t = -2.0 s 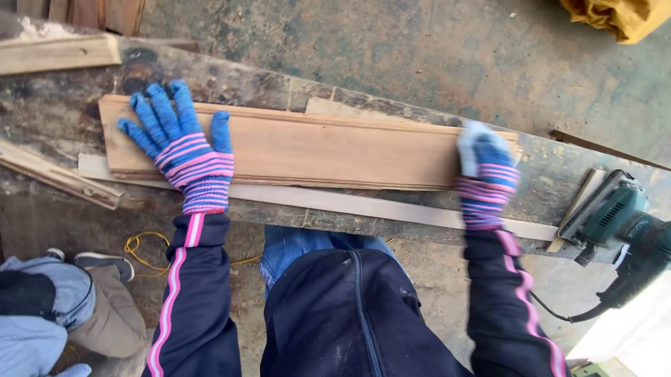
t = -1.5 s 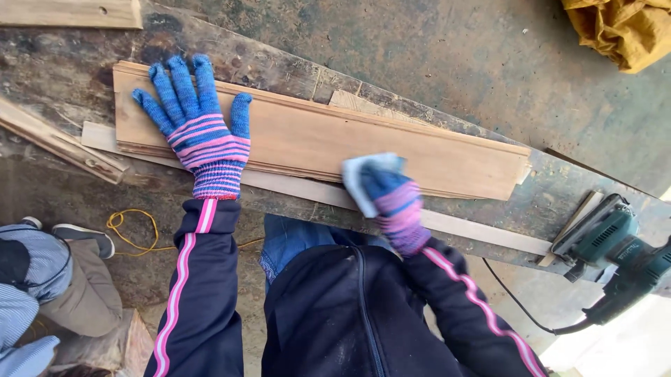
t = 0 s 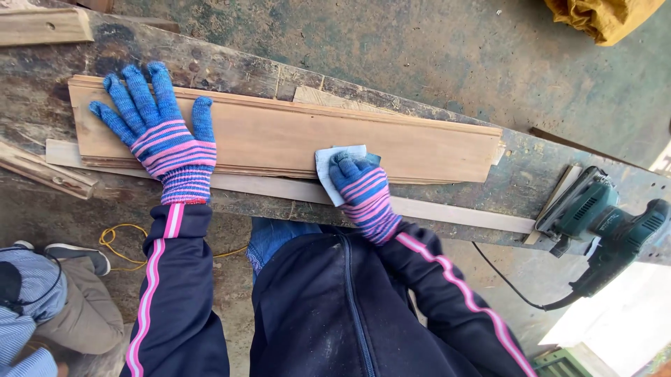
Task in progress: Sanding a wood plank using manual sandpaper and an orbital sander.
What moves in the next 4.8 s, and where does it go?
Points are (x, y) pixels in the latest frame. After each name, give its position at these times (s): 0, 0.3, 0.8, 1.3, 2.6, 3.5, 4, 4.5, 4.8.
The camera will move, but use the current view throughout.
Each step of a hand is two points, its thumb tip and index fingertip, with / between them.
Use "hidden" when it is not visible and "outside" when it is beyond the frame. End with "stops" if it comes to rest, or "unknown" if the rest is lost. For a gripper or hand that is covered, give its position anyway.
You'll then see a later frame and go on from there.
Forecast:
wide wooden plank with grooved edges: (285, 138) (287, 136) (307, 134) (313, 134) (315, 121) (315, 124) (319, 125) (307, 121) (343, 117)
folded pale blue sandpaper: (340, 170) (469, 155) (357, 146) (172, 138) (260, 122) (227, 150) (278, 136) (392, 143) (328, 126)
left hand: (205, 103)/(152, 67) (206, 101)/(148, 65) (185, 111)/(119, 64) (128, 127)/(98, 114) (127, 131)/(99, 120) (128, 129)/(96, 117) (126, 128)/(98, 117) (132, 104)/(96, 79) (265, 96)/(236, 39)
right hand: (345, 192)/(338, 169) (457, 165)/(455, 156) (354, 159)/(349, 147) (182, 149)/(175, 134) (276, 132)/(277, 118) (236, 152)/(241, 146) (270, 149)/(275, 133) (383, 146)/(387, 138) (334, 136)/(333, 131)

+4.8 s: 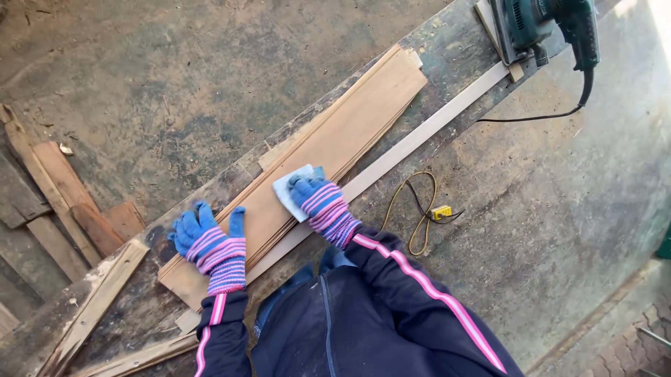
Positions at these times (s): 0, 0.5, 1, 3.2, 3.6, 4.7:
wide wooden plank with grooved edges: (299, 175) (308, 165) (308, 166) (323, 160) (300, 179) (298, 181)
folded pale blue sandpaper: (296, 190) (324, 154) (364, 124) (346, 152) (331, 140) (297, 199)
left hand: (243, 213)/(200, 203) (239, 214)/(212, 205) (235, 214)/(210, 202) (290, 233)/(258, 211) (261, 226)/(219, 214) (250, 234)/(207, 223)
right hand: (305, 191)/(302, 189) (342, 147)/(342, 142) (360, 122)/(361, 120) (340, 162)/(345, 163) (338, 142)/(332, 132) (310, 193)/(299, 184)

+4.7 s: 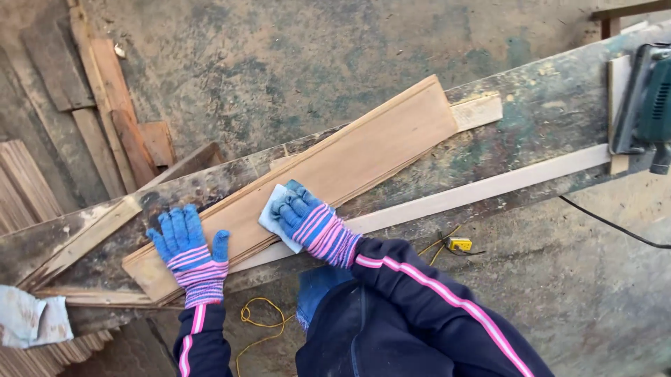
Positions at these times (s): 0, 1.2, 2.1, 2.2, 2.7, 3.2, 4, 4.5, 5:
wide wooden plank with grooved edges: (296, 188) (311, 177) (327, 173) (315, 182) (316, 171) (309, 172) (307, 218) stops
folded pale blue sandpaper: (282, 214) (267, 218) (478, 112) (494, 104) (537, 160) (547, 209) (574, 214) (522, 187) (545, 168)
teal orbital sander: (650, 105) (650, 105) (650, 105) (650, 105) (650, 105) (650, 105) (650, 105) outside outside
left hand: (228, 231)/(190, 208) (204, 230)/(158, 220) (146, 230)/(146, 245) (143, 228)/(147, 241) (153, 195)/(150, 211) (150, 195)/(133, 208) (542, 227)/(541, 217) (519, 205)/(505, 187) (540, 182)/(531, 159)
right hand: (298, 211)/(290, 198) (269, 220)/(265, 213) unknown

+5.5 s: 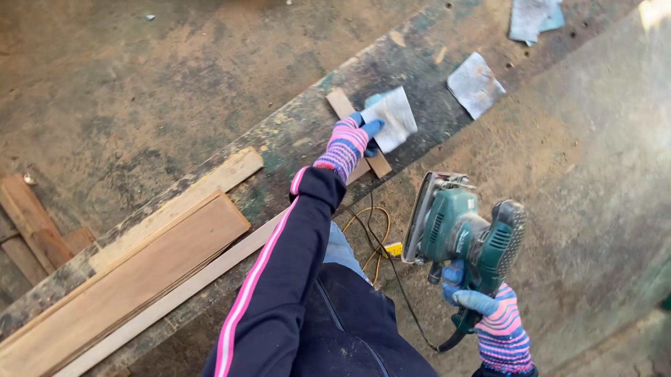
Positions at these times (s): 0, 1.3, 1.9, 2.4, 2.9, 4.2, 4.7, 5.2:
wide wooden plank with grooved edges: (110, 297) (126, 281) (113, 293) (126, 301) (127, 298) (128, 299) (117, 296) (128, 292)
folded pale blue sandpaper: (390, 118) (295, 132) stops
teal orbital sander: (463, 232) (332, 217) (254, 248) (226, 237) (216, 233) (221, 232) (219, 219) (215, 228)
left hand: (382, 123)/(381, 123) (111, 289)/(92, 296) (103, 273)/(60, 274) (115, 277)/(75, 278) (113, 277)/(77, 277) (110, 274)/(81, 275) (95, 273)/(71, 273) (110, 269)/(78, 268)
right hand: (464, 298)/(461, 263) (367, 272)/(362, 244) (282, 284)/(279, 256) (248, 247)/(238, 231) (236, 242)/(223, 225) (236, 239)/(224, 222) (224, 238)/(216, 217) (223, 244)/(217, 229)

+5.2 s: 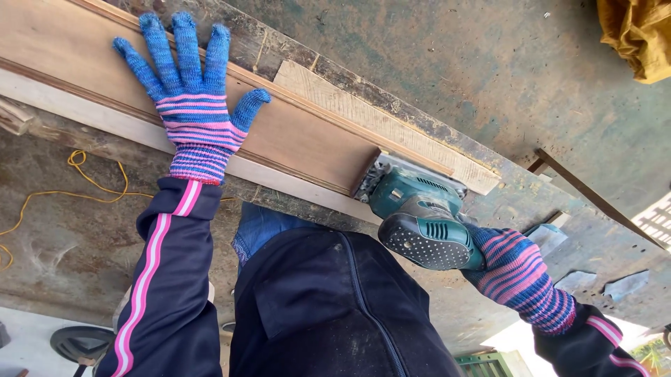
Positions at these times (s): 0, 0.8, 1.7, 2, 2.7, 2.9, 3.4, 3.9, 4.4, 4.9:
wide wooden plank with grooved edges: (208, 105) (195, 99) (188, 100) (191, 100) (187, 100) (185, 98) (203, 98) (198, 98) (202, 105) (210, 112)
teal orbital sander: (417, 213) (406, 212) (389, 205) (380, 202) (360, 191) (355, 189) (358, 180) (355, 183) (354, 178) (352, 176)
left hand: (269, 94)/(221, 23) (269, 99)/(222, 31) (275, 101)/(225, 31) (276, 103)/(225, 32) (273, 106)/(224, 34) (271, 105)/(221, 33) (263, 89)/(231, 45) (225, 98)/(151, 3) (185, 85)/(132, 8) (192, 90)/(147, 15)
right hand: (453, 265)/(447, 239) (439, 267)/(432, 238) (410, 266)/(418, 230) (402, 262)/(410, 230) (382, 254)/(393, 220) (383, 254)/(387, 219) (385, 245)/(395, 217) (383, 251)/(387, 218) (384, 244)/(390, 215) (384, 243)/(390, 214)

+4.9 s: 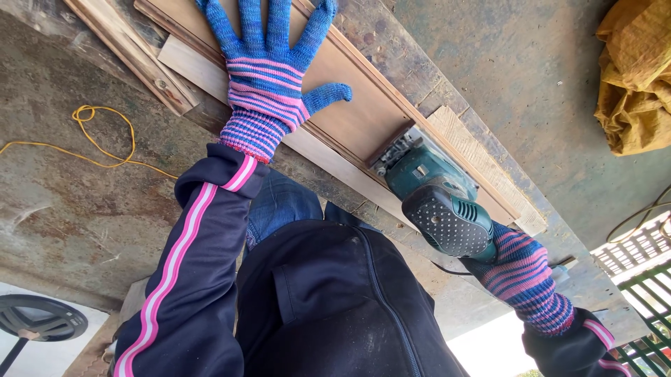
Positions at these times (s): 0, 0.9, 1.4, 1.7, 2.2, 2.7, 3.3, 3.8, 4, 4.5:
wide wooden plank with grooved edges: (354, 110) (350, 111) (348, 114) (350, 115) (346, 114) (339, 115) (382, 133) (354, 118) (344, 122) (344, 126)
teal orbital sander: (434, 193) (419, 181) (412, 172) (412, 168) (405, 159) (392, 150) (510, 248) (483, 278) (486, 274) (490, 262)
left hand: (351, 86)/(328, 3) (346, 89)/(326, 4) (325, 70)/(317, 17) (311, 65)/(304, 14) (289, 64)/(304, 15) (289, 71)/(277, 27) (322, 63)/(307, 21) (362, 105)/(297, 53) (356, 108)/(293, 59) (353, 110)/(292, 65)
right hand: (461, 259)/(469, 233) (450, 247)/(455, 221) (442, 239)/(450, 216) (443, 238)/(452, 215) (434, 231)/(444, 209) (426, 223)/(429, 192) (503, 320)/(511, 295) (500, 338)/(505, 318) (506, 328)/(513, 304) (515, 307)/(514, 278)

